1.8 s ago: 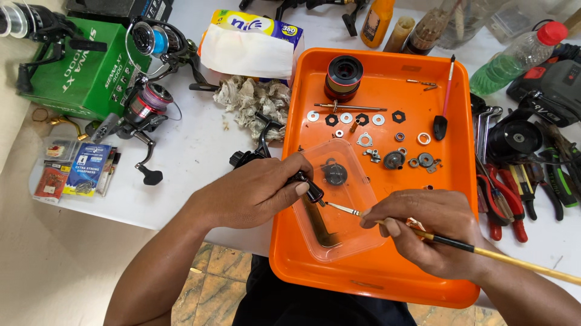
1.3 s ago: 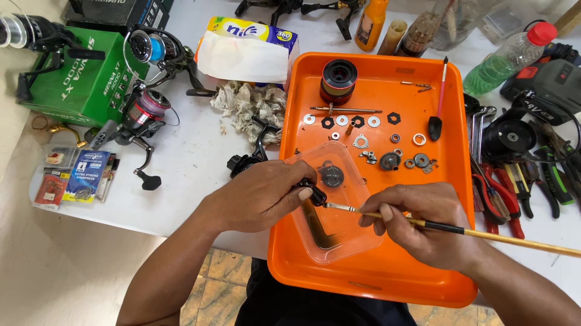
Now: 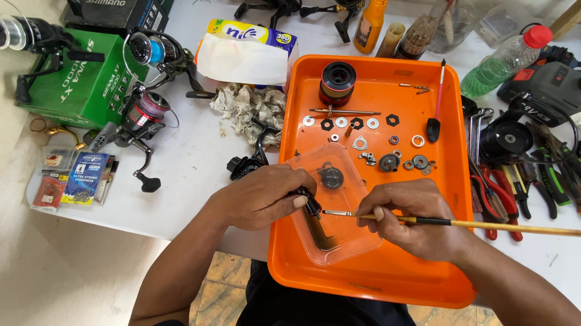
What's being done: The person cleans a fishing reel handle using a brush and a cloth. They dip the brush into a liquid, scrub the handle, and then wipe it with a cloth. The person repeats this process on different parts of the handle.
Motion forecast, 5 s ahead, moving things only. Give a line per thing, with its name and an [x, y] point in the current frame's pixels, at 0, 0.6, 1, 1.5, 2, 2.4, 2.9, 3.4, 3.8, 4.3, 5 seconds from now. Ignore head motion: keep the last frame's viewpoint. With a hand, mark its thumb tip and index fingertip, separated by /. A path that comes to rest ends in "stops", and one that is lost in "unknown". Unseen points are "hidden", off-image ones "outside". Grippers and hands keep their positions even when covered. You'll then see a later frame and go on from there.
black fishing reel handle: [307, 201] [309, 201] [312, 203] [314, 204] [313, 203] [313, 205] [311, 204] [311, 205] [314, 198] [318, 202] [287, 210]
long wooden paintbrush: [438, 222] [439, 224] [442, 234] [435, 228] [440, 239] [431, 244] [430, 249] [425, 244] [433, 231] [401, 245] [426, 235]
left hand: [305, 195]/[316, 195] [309, 195]/[316, 197] [309, 200]/[308, 200] [312, 203]/[307, 202] [312, 198]/[293, 197] [314, 198]/[292, 196] [314, 194]/[288, 199] [316, 184]/[287, 202] [319, 178]/[290, 204] [337, 203]/[334, 200] [246, 223]/[312, 211]
right hand: [375, 206]/[361, 215] [376, 209]/[362, 219] [380, 212]/[364, 223] [374, 209]/[361, 219] [376, 216]/[363, 224] [380, 211]/[361, 220] [374, 219]/[360, 227] [366, 212]/[355, 225] [372, 203]/[356, 203] [353, 209]/[349, 209] [368, 198]/[362, 207]

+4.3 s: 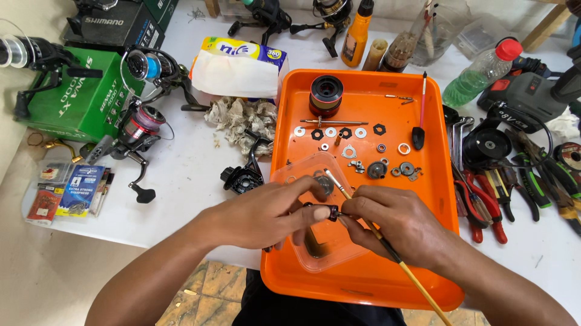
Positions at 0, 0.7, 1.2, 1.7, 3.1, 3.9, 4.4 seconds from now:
black fishing reel handle: [309, 209] [279, 216] [280, 211] [267, 220] [280, 221] stops
long wooden paintbrush: [389, 248] [410, 238] [398, 239] [415, 208] [392, 199] [398, 194] [396, 194]
left hand: [327, 210]/[325, 207] [240, 229]/[303, 217] [328, 223]/[334, 199] [300, 196]/[303, 199] [300, 201]/[310, 200] [302, 200]/[318, 196] [303, 200]/[314, 200]
right hand: [343, 215]/[338, 215] [355, 204]/[350, 213] [343, 205]/[339, 211] [365, 198]/[344, 197] [342, 207]/[329, 212] [345, 205]/[332, 211] [344, 207]/[333, 215]

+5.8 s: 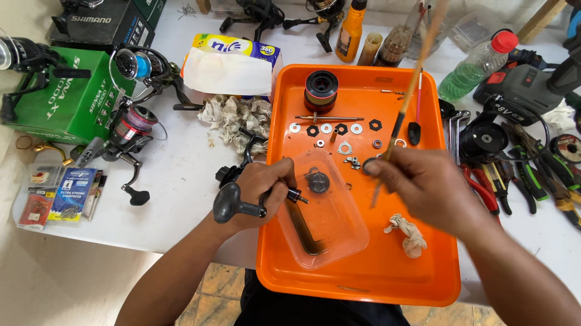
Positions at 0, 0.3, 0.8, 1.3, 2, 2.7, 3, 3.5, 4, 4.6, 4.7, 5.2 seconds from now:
black fishing reel handle: [261, 201] [266, 197] [267, 198] [279, 211] [304, 191] [311, 233] [307, 224] [311, 220] [319, 236] [322, 252] [321, 251] [325, 242]
long wooden paintbrush: [399, 122] [407, 90] [402, 95] stops
small crumpled white cloth: [408, 235] [408, 235] [408, 235] [398, 230] [361, 172] [358, 199] [351, 198] [359, 198] [357, 205] [358, 215] [358, 213] [361, 209]
left hand: [286, 176]/[289, 190] [286, 178]/[290, 184] [292, 170]/[304, 168] [311, 179]/[320, 173] [325, 162]/[335, 160] [324, 185]/[328, 185] [328, 177]/[334, 174] [331, 179]/[337, 176] [338, 197]/[338, 190] [332, 207]/[329, 214] [332, 202]/[335, 204] [345, 195]/[341, 200]
right hand: [370, 166]/[379, 181] [422, 119]/[446, 126] [410, 139]/[432, 129] [399, 232]/[415, 231] [362, 181]/[356, 171] [361, 189]/[356, 198] [350, 196]/[353, 200] [356, 196]/[368, 205] [357, 193]/[359, 215] [354, 200]/[368, 221] [357, 203]/[377, 213] [357, 195]/[363, 217]

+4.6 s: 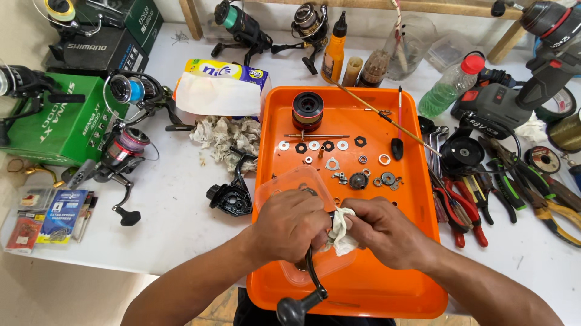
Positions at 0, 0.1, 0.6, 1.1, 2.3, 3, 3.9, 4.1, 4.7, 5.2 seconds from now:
black fishing reel handle: [310, 268] [310, 267] [313, 258] [290, 226] [294, 226] [295, 230] [309, 245] [289, 196] [293, 192] [312, 230]
small crumpled white cloth: [341, 230] [341, 229] [343, 225] [353, 191] [335, 202] [327, 210] [332, 208] [326, 216] [325, 213] [330, 195]
left hand: [319, 223]/[317, 230] [319, 218]/[322, 220] [331, 211]/[327, 216] [299, 186]/[309, 178] [305, 192]/[308, 185] [311, 190]/[318, 182] [317, 202]/[320, 194] [307, 197]/[319, 188] [309, 192]/[320, 182] [318, 195]/[319, 182]
right hand: [340, 216]/[355, 236] [342, 219]/[363, 228] [343, 210]/[350, 232] [365, 184]/[362, 202] [350, 201]/[339, 191] [333, 207]/[328, 203] [337, 203]/[337, 217] [336, 211]/[329, 214] [339, 205]/[332, 209] [342, 189]/[337, 206]

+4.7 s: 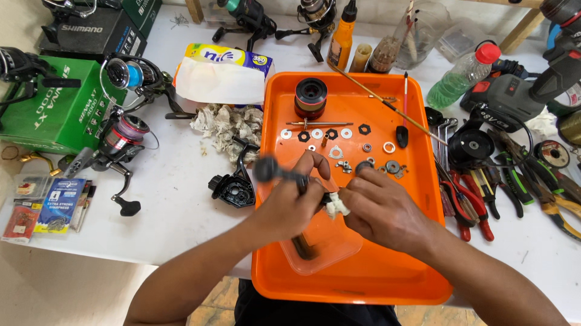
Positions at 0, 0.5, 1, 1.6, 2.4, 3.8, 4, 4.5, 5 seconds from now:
black fishing reel handle: [300, 183] [318, 222] [282, 193] [311, 233] [312, 235] [316, 242] [323, 255] [295, 195] [315, 256]
small crumpled white cloth: [336, 206] [340, 186] [363, 165] [343, 194] [346, 195] [345, 207] [348, 216] [341, 195] [351, 217]
left hand: [315, 183]/[328, 173] [324, 186]/[326, 173] [302, 165]/[312, 159] [320, 188]/[326, 181] [320, 187]/[326, 180] [320, 192]/[326, 187] [331, 208]/[336, 205] [311, 176]/[321, 172] [320, 204]/[320, 217]
right hand: [347, 198]/[339, 202] [350, 181]/[343, 198] [376, 168]/[366, 168] [349, 200]/[342, 187] [356, 188]/[341, 175] [350, 200]/[346, 193] [351, 204]/[349, 202] [344, 198]/[343, 203] [352, 204]/[349, 202]

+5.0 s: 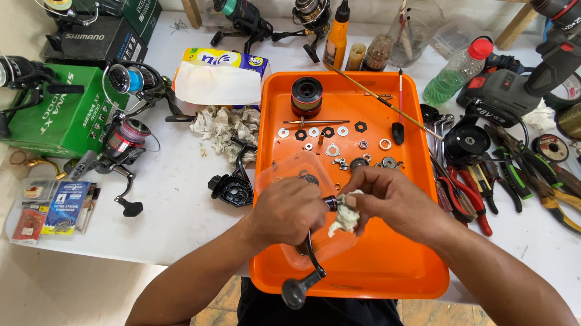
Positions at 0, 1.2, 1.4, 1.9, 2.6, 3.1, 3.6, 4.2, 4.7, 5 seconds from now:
black fishing reel handle: [310, 253] [291, 199] [293, 195] [309, 229] [300, 212] [290, 172] [287, 174] [312, 229] [290, 178] [305, 225]
small crumpled white cloth: [346, 215] [336, 196] [336, 197] [341, 208] [337, 209] [330, 198] [334, 196] [338, 202] [330, 201] [342, 208]
left hand: [314, 202]/[315, 215] [301, 171]/[308, 168] [304, 171]/[311, 169] [315, 193]/[321, 186] [308, 186]/[317, 176] [310, 188]/[327, 179] [297, 176]/[308, 166] [315, 192]/[319, 183] [304, 184]/[318, 174] [318, 199]/[320, 183]
right hand: [347, 202]/[344, 199] [343, 192]/[336, 181] [344, 192]/[336, 183] [346, 198]/[343, 194] [345, 204]/[346, 195] [334, 205]/[339, 210] [339, 196]/[332, 181] [340, 198]/[334, 189] [337, 199]/[334, 203] [348, 202]/[339, 196]

